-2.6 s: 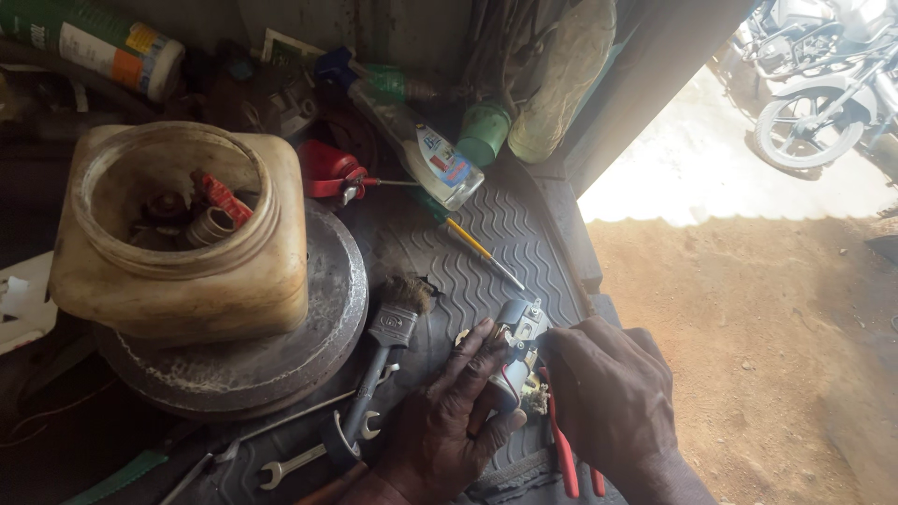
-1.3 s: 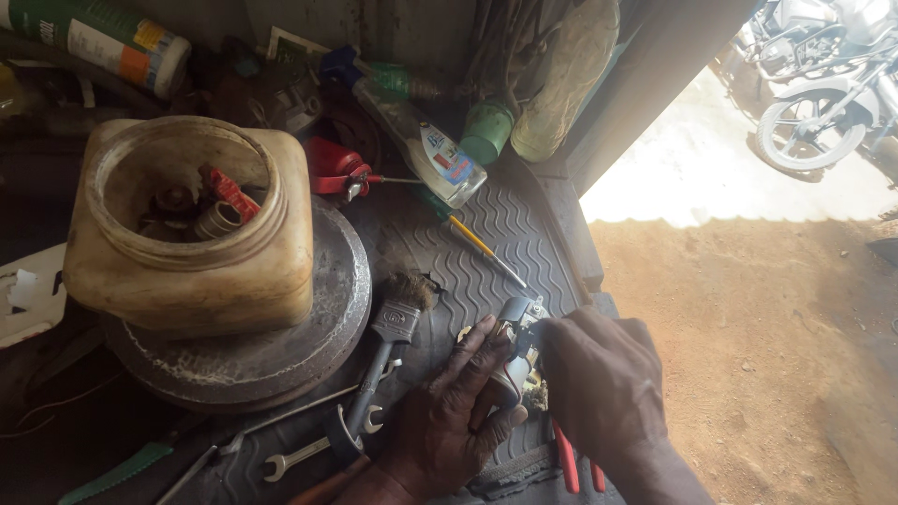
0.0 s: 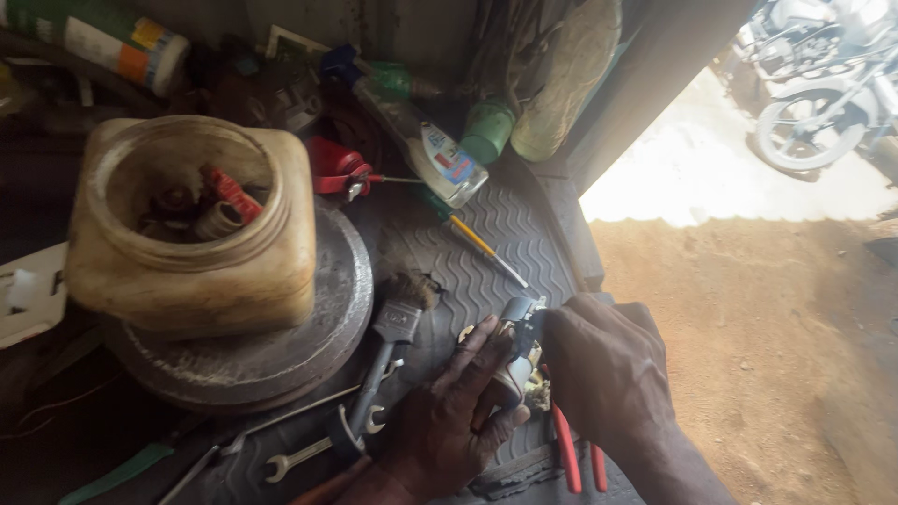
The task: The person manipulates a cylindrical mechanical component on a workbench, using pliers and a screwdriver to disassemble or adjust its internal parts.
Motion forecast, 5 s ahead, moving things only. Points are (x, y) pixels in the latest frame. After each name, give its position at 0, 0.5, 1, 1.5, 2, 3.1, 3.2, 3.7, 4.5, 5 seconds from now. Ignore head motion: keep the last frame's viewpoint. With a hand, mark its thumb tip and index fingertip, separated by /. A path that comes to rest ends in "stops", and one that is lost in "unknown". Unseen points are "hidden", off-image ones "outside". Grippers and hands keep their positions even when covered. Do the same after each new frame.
silver cylindrical pump component with red wire: (514, 362) (510, 360) (517, 363) (507, 364) (513, 347) (521, 396) (515, 390) (528, 361) (539, 355) (541, 355)
left hand: (520, 419)/(507, 336) (519, 414)/(509, 339) (521, 416)/(512, 345) (500, 411)/(501, 343) (473, 275)/(493, 275) (556, 469)/(483, 326) (548, 453)/(505, 321) (559, 426)/(527, 280) (560, 430)/(552, 285) (559, 427)/(548, 285)
right hand: (550, 334)/(550, 341) (545, 335)/(546, 337) (552, 342)/(550, 352) (616, 406)/(611, 394) (600, 447)/(596, 436) (619, 438)/(611, 424) (611, 431)/(600, 418) (596, 362)/(594, 353) (595, 348)/(596, 340) (600, 362)/(601, 359)

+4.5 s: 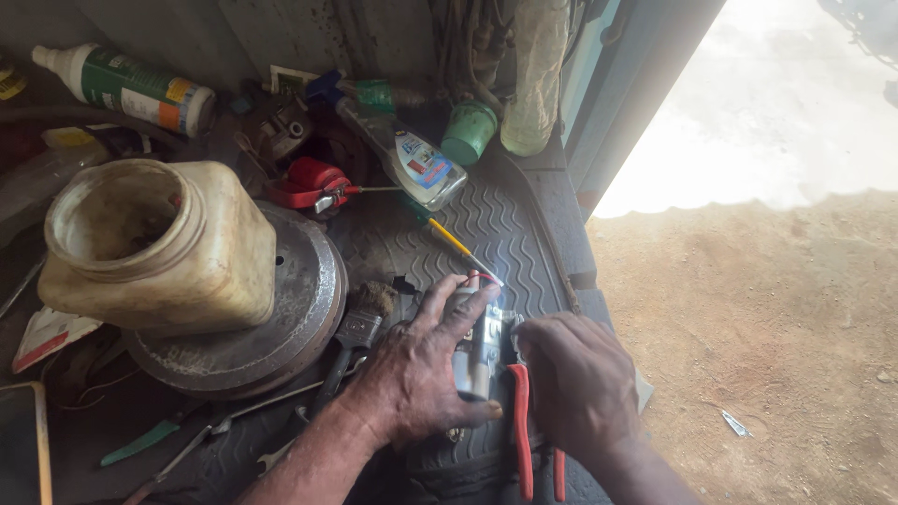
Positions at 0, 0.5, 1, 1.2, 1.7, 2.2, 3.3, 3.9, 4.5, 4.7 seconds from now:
silver cylindrical pump component with red wire: (477, 346) (481, 347) (481, 347) (484, 345) (473, 348) (456, 349) stops
left hand: (494, 423)/(496, 276) (495, 420)/(493, 276) (494, 419)/(494, 274) (490, 418)/(493, 280) (484, 423)/(481, 283) (485, 410)/(461, 271) (480, 415)/(446, 293) stops
right hand: (528, 340)/(527, 331) (533, 354)/(531, 351) (537, 353)/(536, 345) (533, 333)/(532, 324) (523, 334)/(520, 326) (652, 314)/(657, 306) (681, 335)/(684, 325) (639, 349)/(640, 338) (491, 342)/(481, 325) (486, 363)/(475, 343)

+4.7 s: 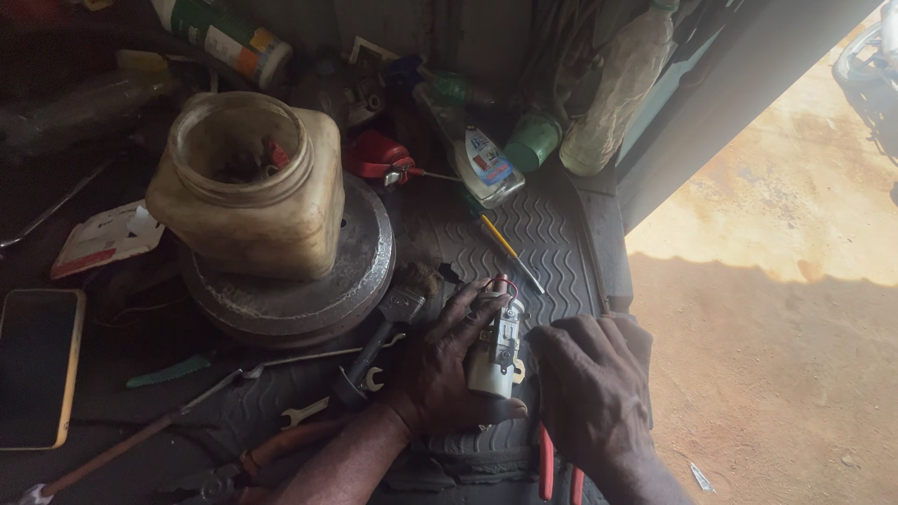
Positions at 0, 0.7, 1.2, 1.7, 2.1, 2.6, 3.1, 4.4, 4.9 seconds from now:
right hand: (540, 358)/(533, 337) (537, 354)/(532, 336) (534, 359)/(531, 348) (534, 354)/(531, 343) (533, 351)/(531, 343) (531, 355)/(528, 341) (524, 359)/(522, 344) (538, 358)/(526, 342) (584, 389)/(578, 382)

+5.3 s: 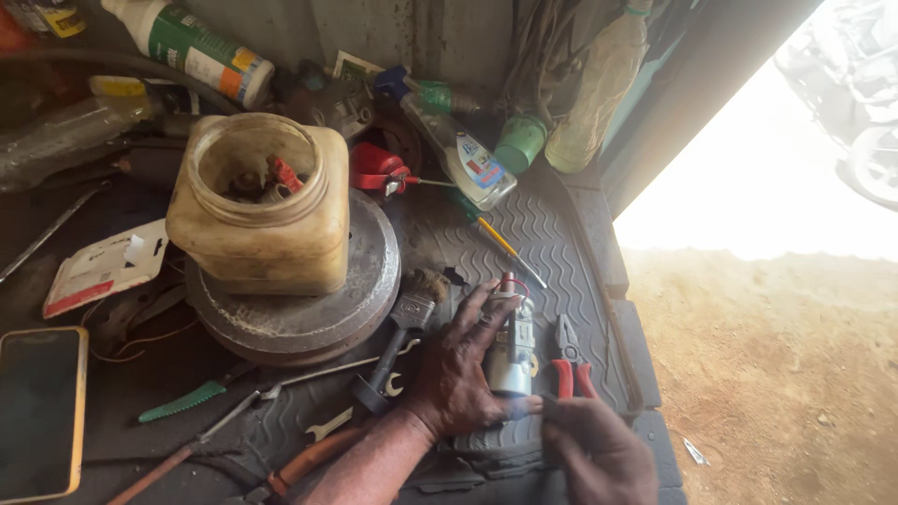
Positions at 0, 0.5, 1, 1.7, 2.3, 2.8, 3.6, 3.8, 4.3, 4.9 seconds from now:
silver cylindrical pump component with red wire: (512, 344) (507, 351) (495, 364) (507, 374) (502, 368) (498, 363) (503, 361) (506, 363) stops
thin dark metal blade: hidden (582, 479) hidden hidden (575, 342) (572, 344) (601, 346) (596, 379) (584, 430) (581, 429)
left hand: (537, 408)/(513, 295) (533, 415)/(504, 301) (533, 417)/(489, 307) (538, 434)/(499, 320) (533, 425)/(500, 317) (535, 420)/(497, 311) (530, 416)/(499, 311) (535, 424)/(505, 313) (537, 442)/(516, 310) (527, 431)/(516, 319)
right hand: (552, 423)/(554, 404) (579, 442)/(586, 415) (546, 442)/(553, 427) (549, 459)/(547, 444) (564, 346)/(569, 350) (555, 344)/(565, 346) (602, 347)/(592, 349) (595, 385)/(586, 376) (612, 397)/(590, 396) (604, 392)/(584, 384)

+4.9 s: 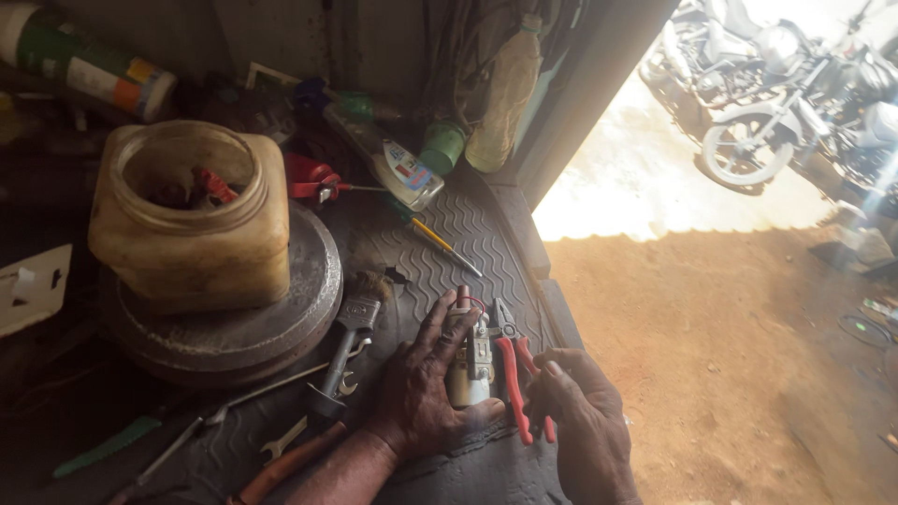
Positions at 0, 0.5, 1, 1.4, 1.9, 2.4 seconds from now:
thin dark metal blade: (537, 404) (567, 398) (573, 393) (544, 400) (507, 380) (504, 373)
right hand: (553, 367)/(535, 364) (572, 371)/(555, 366) (577, 367)/(559, 365) (544, 368)/(531, 354) (512, 364)/(509, 357) (509, 359)/(510, 354)

